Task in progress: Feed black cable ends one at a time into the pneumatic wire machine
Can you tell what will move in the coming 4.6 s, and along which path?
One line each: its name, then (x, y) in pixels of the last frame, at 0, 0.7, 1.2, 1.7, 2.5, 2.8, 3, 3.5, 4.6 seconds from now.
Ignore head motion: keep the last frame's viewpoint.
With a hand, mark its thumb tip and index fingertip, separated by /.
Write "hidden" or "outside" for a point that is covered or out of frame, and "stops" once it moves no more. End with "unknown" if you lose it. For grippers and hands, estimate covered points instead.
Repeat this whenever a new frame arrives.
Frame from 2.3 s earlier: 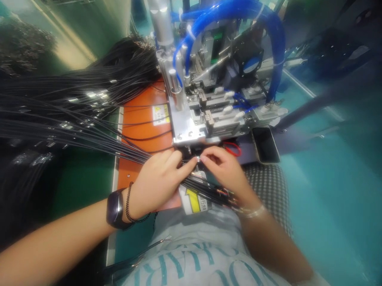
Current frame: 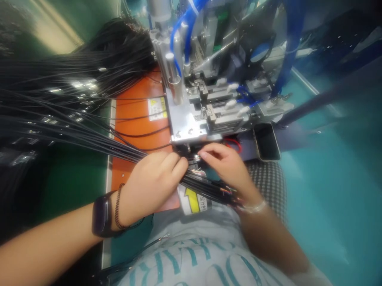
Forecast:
bundle of black cables: (119, 150) (119, 154) (117, 158) (110, 151) (108, 156) (104, 156) (104, 157) (109, 155) (117, 146)
left hand: (177, 168)/(184, 162) (181, 170)/(183, 166) (172, 178)/(180, 163) (171, 178)/(175, 179) (170, 173)/(191, 157) (176, 171)/(179, 167) (175, 170)/(177, 173) (174, 175)/(180, 173) (175, 164)/(193, 158)
right hand: (202, 153)/(199, 155) (201, 154)/(202, 158) (204, 160)/(200, 160) (202, 185)/(189, 176) (199, 165)/(197, 165) (196, 175)/(187, 177) (201, 162)/(199, 157) (189, 166)/(186, 174) (201, 158)/(202, 163)

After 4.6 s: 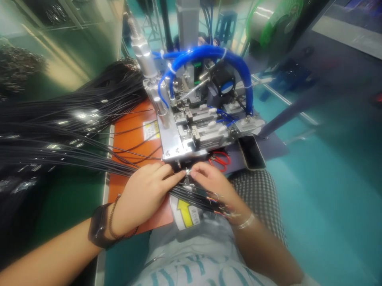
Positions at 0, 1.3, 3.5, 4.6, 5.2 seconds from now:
bundle of black cables: (116, 168) (117, 173) (114, 179) (112, 175) (109, 176)
left hand: (169, 180)/(185, 173) (173, 184)/(181, 178) (157, 200)/(171, 187) (161, 208)/(170, 189) (165, 188)/(176, 177)
right hand: (191, 172)/(193, 178) (191, 169)/(190, 169) unknown

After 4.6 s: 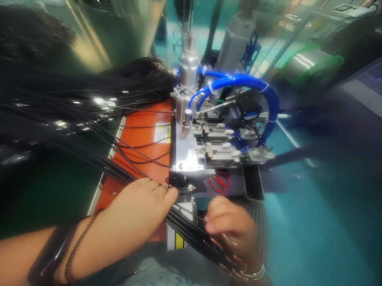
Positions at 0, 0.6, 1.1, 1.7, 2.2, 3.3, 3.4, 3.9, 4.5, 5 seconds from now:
bundle of black cables: (113, 171) (113, 172) (114, 171) (113, 173) (115, 172) (119, 171) (120, 170) (127, 169) (124, 170) (122, 171)
left hand: (155, 219)/(169, 201) (167, 201)/(180, 190) (165, 202)/(188, 196) (172, 198)/(169, 199) (173, 199)/(166, 203) (166, 198)/(180, 192) (167, 194)/(184, 188) (166, 191)/(192, 187) (171, 195)/(191, 186) (173, 197)/(187, 189)
right hand: (210, 236)/(206, 232) (191, 208)/(180, 199) (188, 204)/(188, 202) (194, 199)/(193, 197) (191, 198)/(188, 198) (195, 190)/(193, 194) (194, 191)/(193, 195) (195, 189)/(194, 195) (195, 186)/(194, 189) (195, 185)/(190, 180)

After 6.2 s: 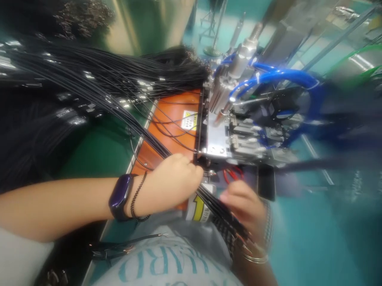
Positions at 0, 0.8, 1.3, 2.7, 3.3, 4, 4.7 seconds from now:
bundle of black cables: (146, 137) (149, 130) (154, 136) (152, 140) (151, 141) (160, 140) (163, 142)
left hand: (189, 176)/(190, 181) (203, 169)/(195, 169) (203, 181)/(207, 175) (199, 176)/(196, 176) (198, 178)/(194, 179) (197, 175)/(213, 173) (199, 176)/(212, 172)
right hand: (225, 201)/(221, 196) (227, 201)/(220, 194) (220, 185)/(219, 182) (213, 177)/(209, 178) (212, 174)/(208, 174) (217, 174)/(213, 177) (218, 171)/(215, 172)

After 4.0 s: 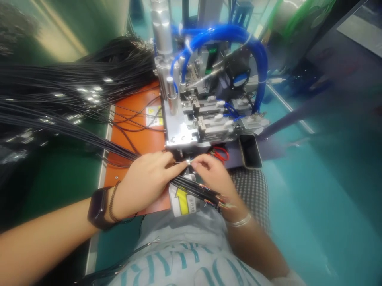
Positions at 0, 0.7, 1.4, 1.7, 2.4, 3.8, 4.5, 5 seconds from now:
bundle of black cables: (116, 149) (120, 151) (123, 152) (117, 151) (120, 154) (113, 155) (107, 145) (102, 139)
left hand: (172, 171)/(188, 163) (174, 171)/(187, 163) (172, 173)/(189, 163) (176, 173)/(180, 167) (174, 171)/(174, 175) (167, 175)/(170, 173) (163, 171)/(166, 170) (162, 169)/(173, 163)
right hand: (193, 163)/(192, 166) (193, 160)/(192, 161) (192, 160)/(192, 164) (192, 161)/(189, 158) (194, 159)/(195, 158) (194, 164)/(192, 166) (194, 191)/(184, 187) (195, 179)/(186, 171)

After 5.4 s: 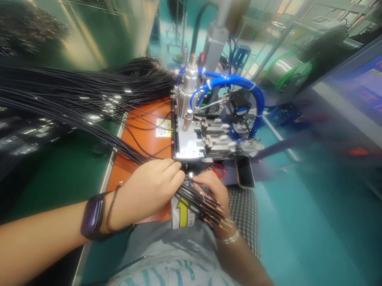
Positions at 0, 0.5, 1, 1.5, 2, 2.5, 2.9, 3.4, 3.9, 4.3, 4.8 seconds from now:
bundle of black cables: (122, 147) (125, 154) (125, 159) (126, 155) (126, 156) (127, 157) (126, 156) (129, 157) (133, 158) stops
left hand: (175, 180)/(177, 181) (182, 196)/(190, 183) (173, 193)/(191, 177) (175, 184)/(180, 182) (177, 185)/(179, 184) (175, 187)/(177, 188) (176, 186)/(176, 187) (170, 187)/(189, 174) (173, 186)/(191, 177) (171, 185)/(191, 176) (175, 186)/(192, 176)
right hand: (197, 185)/(192, 181) (190, 184)/(188, 181) (188, 184)/(179, 186) (194, 179)/(195, 181) (194, 180)/(191, 187) (196, 177)/(190, 181) (195, 176)/(193, 176) (196, 177)/(193, 179) (198, 179)/(193, 182) (197, 180)/(192, 183) (197, 179)/(194, 181)

